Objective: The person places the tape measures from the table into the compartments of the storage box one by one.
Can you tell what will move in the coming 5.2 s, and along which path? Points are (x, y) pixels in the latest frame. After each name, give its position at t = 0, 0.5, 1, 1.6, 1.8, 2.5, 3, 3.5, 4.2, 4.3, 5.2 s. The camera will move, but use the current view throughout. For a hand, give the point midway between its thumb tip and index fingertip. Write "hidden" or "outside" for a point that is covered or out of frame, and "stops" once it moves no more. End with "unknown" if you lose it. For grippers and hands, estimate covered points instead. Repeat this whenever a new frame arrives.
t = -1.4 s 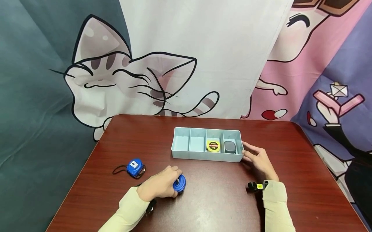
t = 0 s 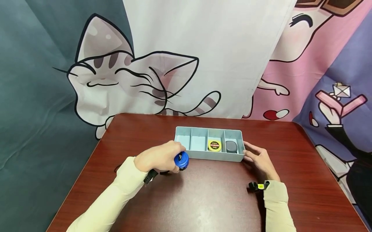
blue tape measure with black strap: (181, 160) (187, 150) (191, 139) (199, 129) (200, 125) (205, 118) (209, 115) (207, 124) (202, 135) (202, 136) (203, 142)
left hand: (181, 165) (187, 155) (191, 143) (199, 131) (201, 127) (206, 120) (211, 116) (209, 123) (203, 136) (203, 137) (201, 144)

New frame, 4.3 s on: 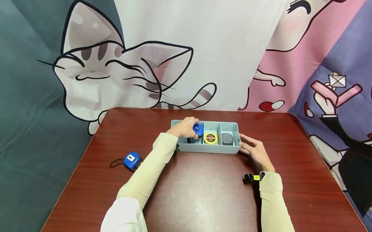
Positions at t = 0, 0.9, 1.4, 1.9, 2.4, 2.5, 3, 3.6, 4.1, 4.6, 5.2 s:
blue tape measure with black strap: (198, 130) (199, 136) (199, 137) (199, 137) (199, 136) (199, 135) (196, 137) stops
left hand: (199, 131) (197, 138) (197, 136) (198, 135) (200, 137) (201, 135) (191, 131) (160, 143) (140, 153) (134, 159) (132, 160)

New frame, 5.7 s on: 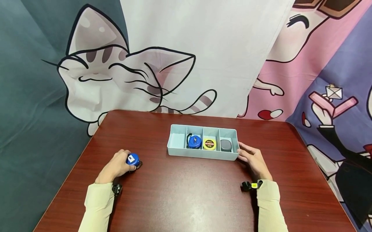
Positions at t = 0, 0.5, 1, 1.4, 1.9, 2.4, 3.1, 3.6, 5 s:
blue tape measure with metal clip: (133, 160) (133, 157) (134, 154) (136, 152) (136, 144) (141, 134) (153, 120) (162, 110) (176, 129)
left hand: (132, 162) (132, 158) (134, 156) (136, 153) (138, 146) (142, 135) (154, 122) (164, 111) (177, 129)

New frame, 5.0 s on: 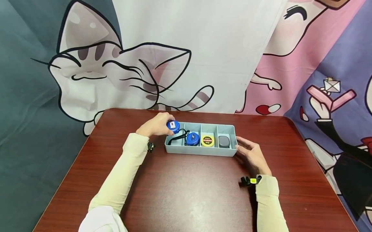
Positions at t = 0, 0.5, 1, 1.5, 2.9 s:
blue tape measure with metal clip: (173, 127) (177, 131) (177, 134) (178, 136) (179, 139)
left hand: (174, 127) (177, 132) (176, 136) (177, 138) (175, 140)

